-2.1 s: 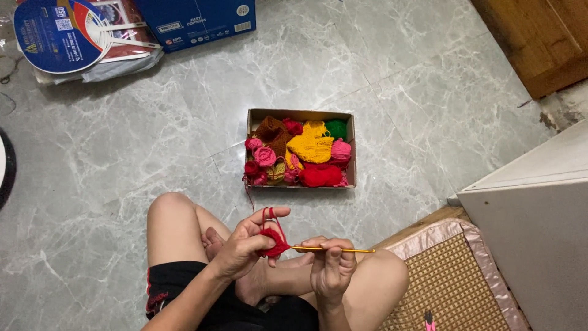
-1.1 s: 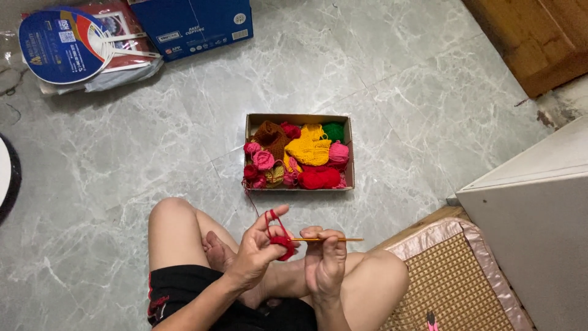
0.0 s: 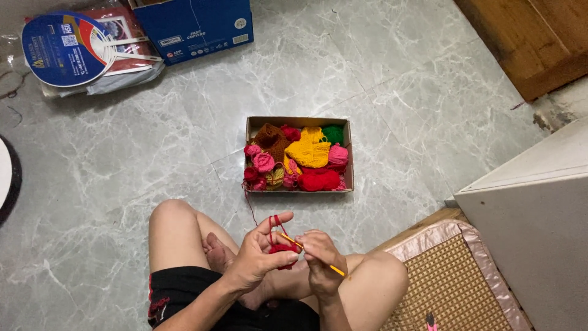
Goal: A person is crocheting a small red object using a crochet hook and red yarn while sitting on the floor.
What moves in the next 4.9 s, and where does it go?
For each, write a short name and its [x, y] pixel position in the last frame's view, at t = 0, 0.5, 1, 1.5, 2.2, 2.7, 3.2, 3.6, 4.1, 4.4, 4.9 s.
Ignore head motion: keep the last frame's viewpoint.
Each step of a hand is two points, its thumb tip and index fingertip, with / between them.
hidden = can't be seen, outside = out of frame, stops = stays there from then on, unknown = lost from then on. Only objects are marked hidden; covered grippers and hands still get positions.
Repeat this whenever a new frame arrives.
gold crochet hook: [312, 253] [316, 250] [319, 248] [323, 247] [331, 254] [336, 262] [340, 255] [336, 270] [343, 263] [333, 266] [343, 243]
left hand: [293, 257]/[291, 216] [286, 250]/[281, 210] [290, 255]/[290, 211] [286, 260]/[287, 217] [278, 259]/[286, 228] [279, 257]/[287, 231] [285, 259]/[294, 240] [282, 259]/[293, 241] [285, 257]/[294, 238] [287, 255]/[294, 240] [279, 243]/[296, 218]
right hand: [303, 256]/[302, 248] [310, 254]/[310, 246] [318, 253]/[314, 244] [327, 249]/[320, 243] [334, 256]/[326, 251] [328, 261]/[326, 254] [340, 256]/[331, 252] [323, 267]/[324, 263] [332, 265]/[329, 258] [319, 263]/[320, 257] [343, 245]/[337, 240]

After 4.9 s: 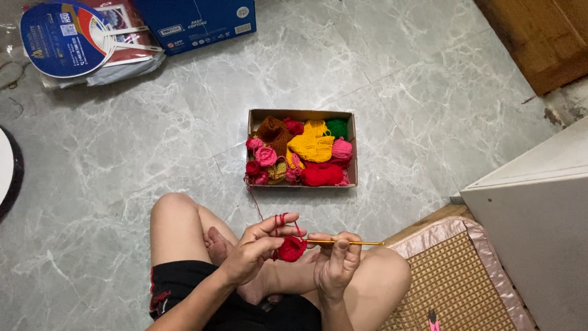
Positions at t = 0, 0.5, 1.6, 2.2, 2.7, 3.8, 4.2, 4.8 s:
gold crochet hook: [344, 242] [338, 240] [332, 243] [324, 247] [331, 244] [349, 264] [346, 255] [350, 261]
small red crochet piece: [291, 249] [291, 258] [285, 254] [286, 244] [296, 251] [296, 256] [302, 262] [298, 265]
left hand: [279, 242]/[296, 217] [293, 258]/[293, 210] [291, 255]/[297, 219] [287, 245]/[287, 209] [295, 253]/[293, 225] [293, 260]/[296, 242] [296, 263]/[297, 254] [295, 265]/[295, 259]
right hand: [344, 243]/[338, 239] [342, 242]/[335, 237] [338, 244]/[331, 240] [319, 247]/[314, 240] [339, 249]/[331, 241] [341, 268]/[336, 258] [348, 256]/[340, 250] [349, 263]/[339, 258]

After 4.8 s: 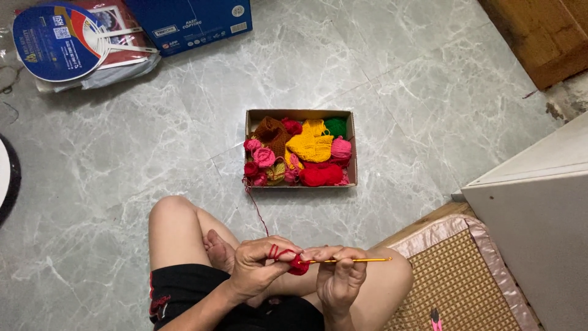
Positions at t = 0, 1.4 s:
gold crochet hook: [349, 260] [310, 258]
left hand: [294, 264]/[294, 259] [297, 254]/[278, 204]
right hand: [348, 263]/[338, 257] [305, 263]/[305, 255]

